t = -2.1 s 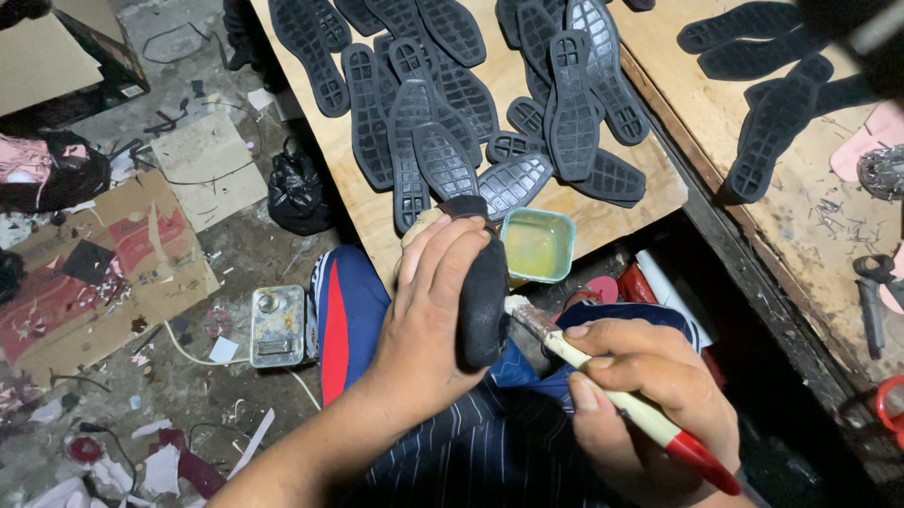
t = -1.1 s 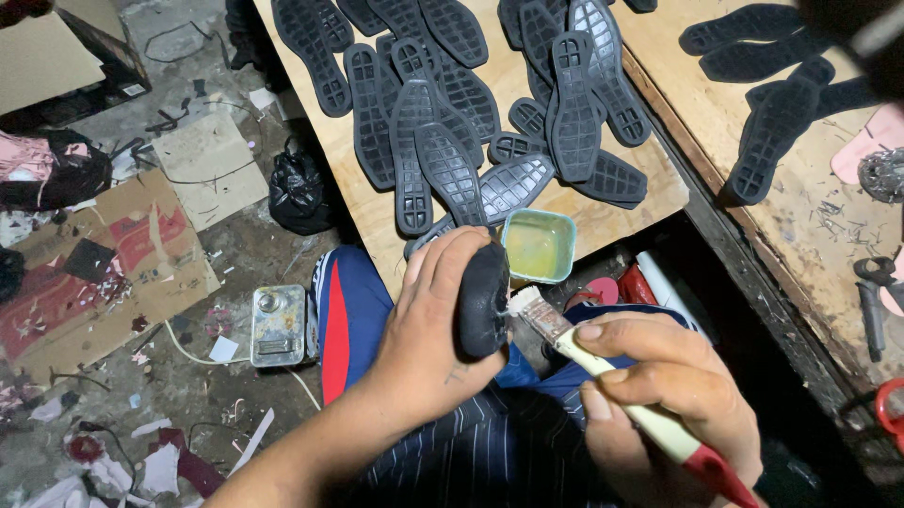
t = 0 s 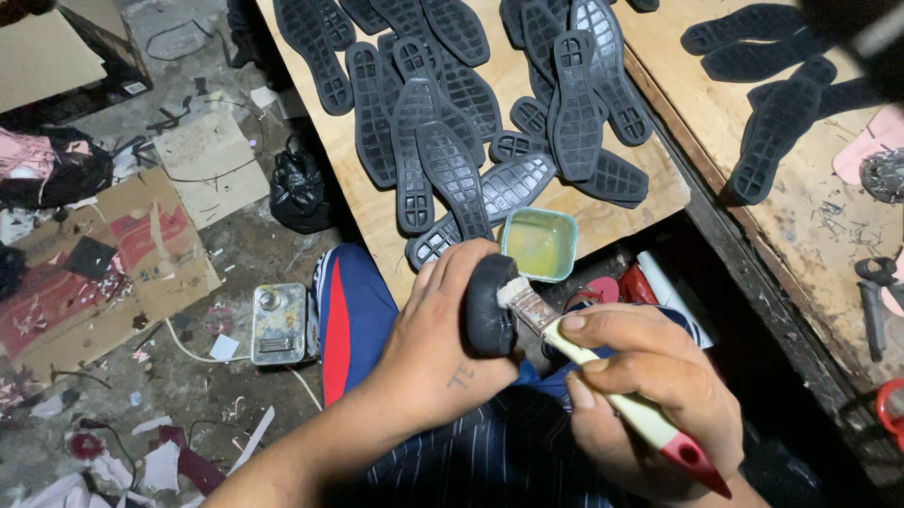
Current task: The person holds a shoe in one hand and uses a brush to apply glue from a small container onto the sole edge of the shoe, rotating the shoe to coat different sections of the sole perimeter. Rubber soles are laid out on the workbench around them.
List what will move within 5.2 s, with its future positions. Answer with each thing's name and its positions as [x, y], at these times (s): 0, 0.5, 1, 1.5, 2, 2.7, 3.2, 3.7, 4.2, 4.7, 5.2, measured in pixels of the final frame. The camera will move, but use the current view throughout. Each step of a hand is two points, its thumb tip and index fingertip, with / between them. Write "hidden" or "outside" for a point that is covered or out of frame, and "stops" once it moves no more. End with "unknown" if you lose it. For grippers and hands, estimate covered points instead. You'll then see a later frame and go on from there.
black shoe with pink underside: [489, 306] [486, 306] [488, 309] [484, 306] [486, 307] [488, 308] [487, 308] [487, 307] [487, 306] [479, 303] [472, 288]
cream brush with red tip: [613, 387] [610, 398] [612, 392] [605, 399] [604, 385] [625, 397] [611, 401] [617, 408] [613, 406] [610, 380] [697, 347]
left hand: [509, 354]/[493, 251] [525, 348]/[493, 257] [513, 363]/[495, 269] [536, 353]/[499, 279] [526, 369]/[516, 287] [514, 359]/[494, 258] [528, 355]/[493, 264] [512, 356]/[492, 269] [507, 356]/[493, 251] [517, 362]/[505, 257] [470, 360]/[516, 318]
right hand: [571, 385]/[605, 363] [565, 389]/[603, 379] [571, 384]/[604, 371] [561, 382]/[591, 373] [565, 375]/[596, 367] [578, 390]/[616, 378] [565, 387]/[600, 377] [568, 400]/[601, 386] [563, 395]/[608, 387] [568, 382]/[578, 363] [656, 332]/[683, 310]

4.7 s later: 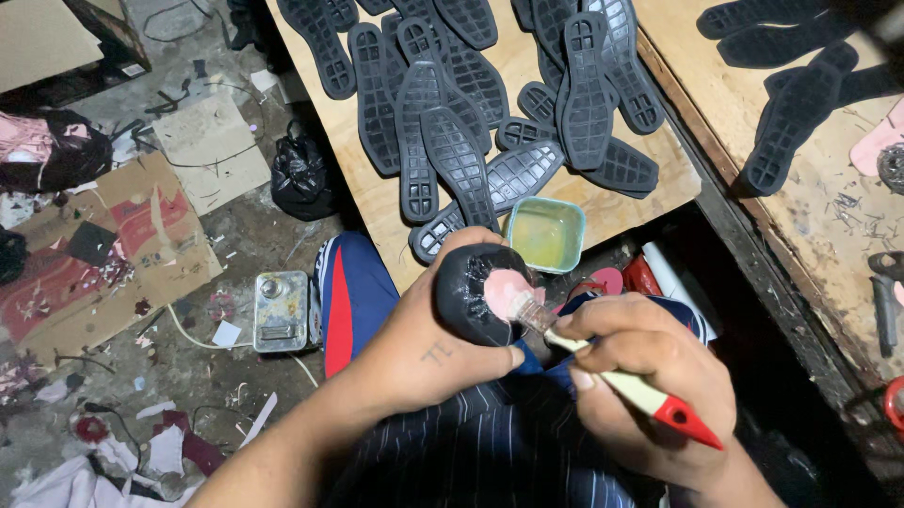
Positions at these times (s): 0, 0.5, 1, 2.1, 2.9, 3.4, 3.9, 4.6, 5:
black shoe with pink underside: [484, 295] [478, 280] [490, 274] [462, 259] [461, 268] [487, 286] [412, 275] [422, 275] [446, 261]
cream brush with red tip: [619, 375] [708, 343] [676, 286] [640, 260] [663, 217] [579, 219] [631, 234] [592, 221] [627, 263]
left hand: [523, 355]/[511, 249] [476, 354]/[522, 311] [438, 291]/[475, 235] [527, 317]/[466, 235] [527, 317]/[433, 225] [534, 380]/[464, 228] [332, 258]/[411, 219] [396, 308]/[417, 230] [466, 337]/[430, 197]
right hand: [575, 377]/[587, 358] [665, 327]/[694, 305] [563, 375]/[670, 278] [517, 347]/[613, 263] [546, 286]/[661, 197] [512, 287]/[583, 197] [601, 251]/[615, 206] [578, 228]/[581, 211] [614, 262]/[607, 256]

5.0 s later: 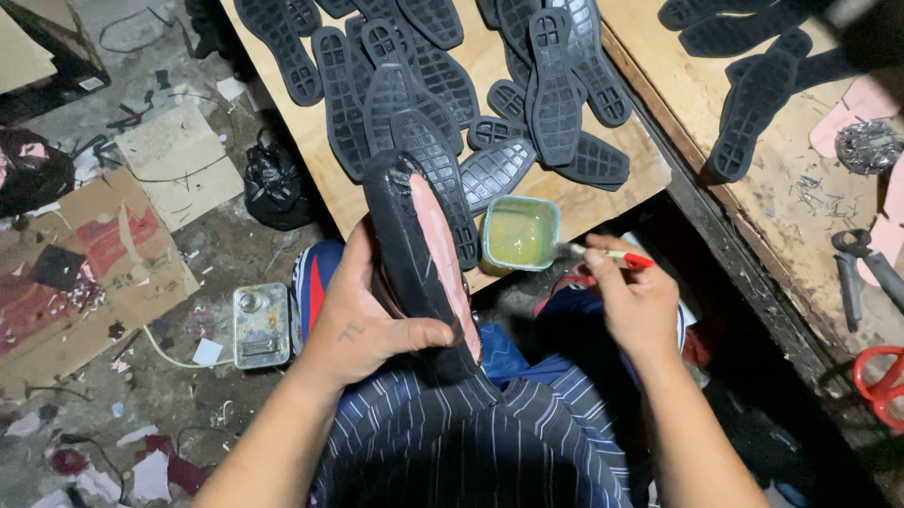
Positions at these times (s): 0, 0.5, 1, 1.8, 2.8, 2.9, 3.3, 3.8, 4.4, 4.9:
black shoe with pink underside: [422, 265] [487, 278] [489, 280] [483, 276] [478, 285] [477, 285] [474, 284] stops
cream brush with red tip: [605, 255] [675, 298] [665, 286] [639, 312] [616, 308] [612, 307] [602, 314] [615, 297] [603, 303] [601, 306]
left hand: [447, 341]/[402, 201] [499, 376]/[473, 220] [502, 376]/[474, 220] [495, 369]/[467, 219] [498, 363]/[469, 214] [498, 362]/[469, 215] [497, 356]/[469, 216] [495, 357]/[463, 218] stops
right hand: [592, 255]/[585, 249] [660, 319]/[661, 277] [647, 292]/[651, 263] [598, 321]/[615, 291] [567, 312]/[604, 278] [564, 313]/[601, 279] [557, 317]/[586, 286] [576, 297]/[602, 272] [569, 302]/[584, 277] [573, 308]/[584, 283]

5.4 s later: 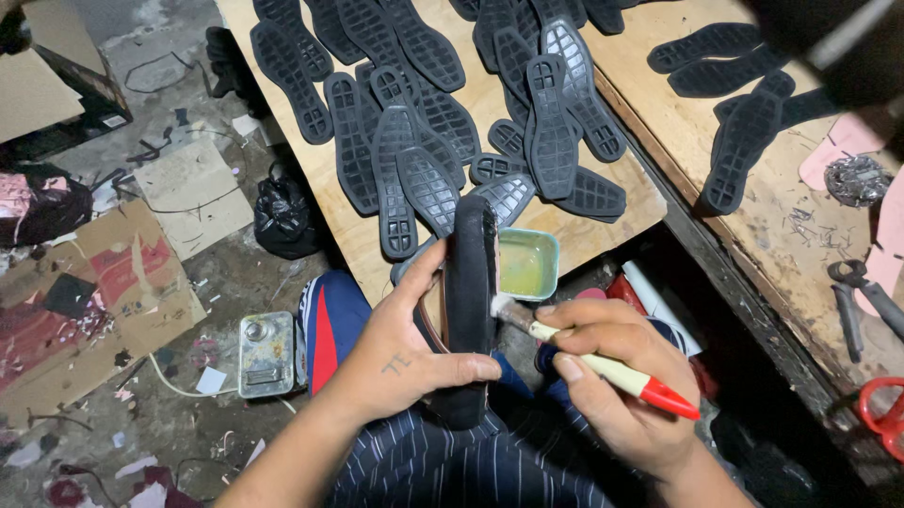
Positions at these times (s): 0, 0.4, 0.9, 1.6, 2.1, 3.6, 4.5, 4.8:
black shoe with pink underside: [468, 310] [467, 313] [466, 308] [414, 328] [380, 320] [455, 321] stops
cream brush with red tip: [595, 358] [587, 320] [574, 320] [558, 260] [584, 253] [643, 292] [614, 310] [604, 319]
left hand: [492, 371]/[457, 240] [489, 370]/[477, 239] [493, 363]/[462, 236] [330, 305]/[412, 269] [302, 338]/[397, 296] [440, 386]/[441, 272] [445, 374]/[441, 272] [443, 366]/[441, 269]
right hand: [568, 359]/[571, 340] [562, 325]/[569, 298] [547, 324]/[554, 297] [543, 264]/[552, 251] [569, 260]/[571, 248] [624, 299]/[633, 279] [590, 322]/[602, 297] [580, 330]/[589, 307]

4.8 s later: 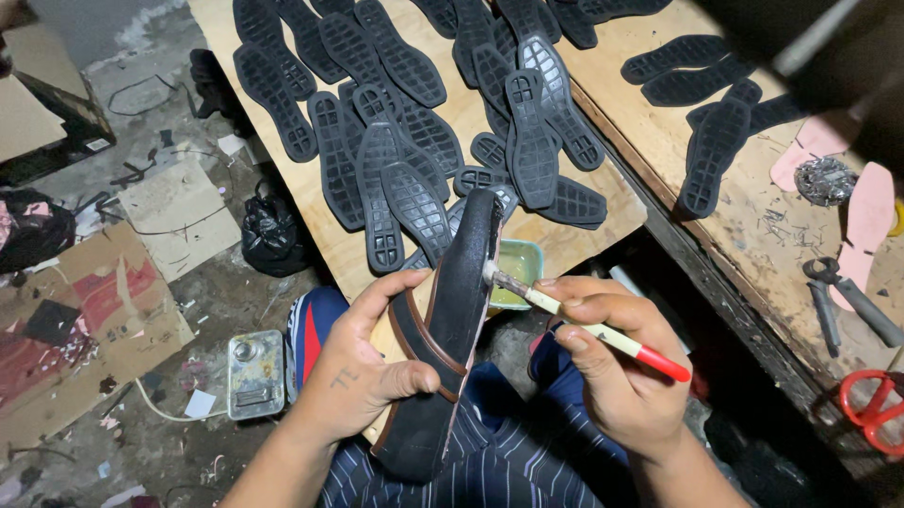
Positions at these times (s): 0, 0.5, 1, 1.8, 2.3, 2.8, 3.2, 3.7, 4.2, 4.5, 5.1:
cream brush with red tip: [588, 325] [562, 365] [595, 299] [575, 327] [564, 341] [569, 356] [569, 351] [570, 362] [547, 368] [560, 382] [586, 296]
left hand: [432, 378]/[428, 281] [424, 359]/[415, 276] [437, 380]/[434, 286] [443, 356]/[428, 280] [438, 340]/[425, 277] [436, 337]/[424, 275] [441, 346]/[419, 273] [422, 321]/[424, 270] [425, 317]/[424, 275] [422, 314]/[423, 271] [399, 334]/[443, 292]
right hand: [565, 336]/[573, 313] [546, 376]/[546, 354] [578, 307]/[585, 284] [558, 338]/[560, 318] [550, 353]/[550, 331] [551, 366]/[557, 347] [550, 360]/[555, 341] [546, 369]/[556, 349] [526, 375]/[537, 353] [532, 384]/[542, 365] [565, 308]/[573, 288]

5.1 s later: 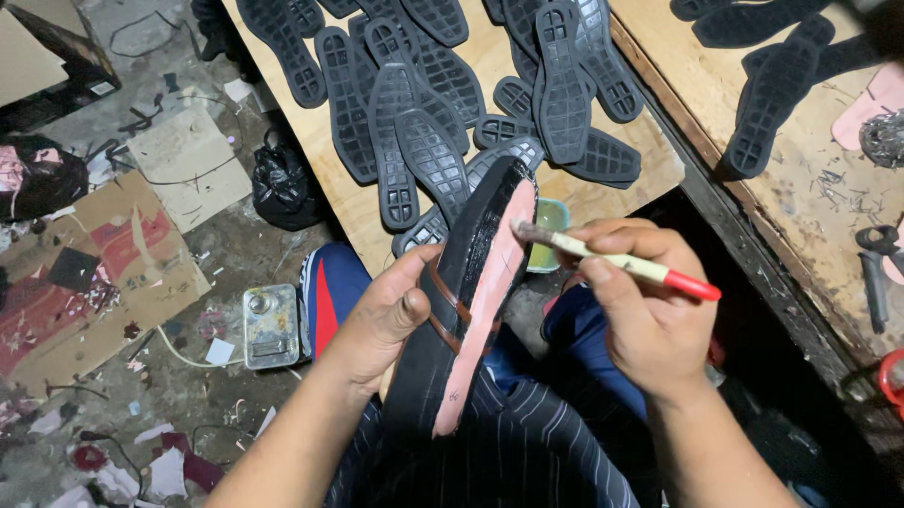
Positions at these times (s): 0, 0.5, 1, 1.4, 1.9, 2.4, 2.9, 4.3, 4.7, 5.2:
black shoe with pink underside: [459, 296] [413, 279] [413, 270] [447, 265] [464, 257] [436, 267] [425, 265] [456, 271] [453, 280] [458, 283]
cream brush with red tip: [616, 261] [570, 235] [595, 226] [629, 275] [636, 301] [562, 273] [603, 266] [605, 316] [577, 329] [595, 318]
left hand: [413, 295]/[459, 252] [368, 291]/[411, 254] [354, 294]/[408, 260] [399, 294]/[433, 233] [427, 300]/[433, 221] [411, 304]/[407, 228] [356, 260]/[426, 262] [437, 311]/[424, 236] [435, 305]/[429, 249] [440, 311]/[429, 251]
right hand: [592, 273]/[602, 252] [561, 238]/[568, 225] [589, 238]/[589, 222] [638, 276]/[639, 256] [633, 303]/[638, 289] [568, 268]/[571, 258] [596, 288]/[601, 264] [572, 319]/[582, 294] [549, 334]/[561, 311] [564, 324]/[577, 302]

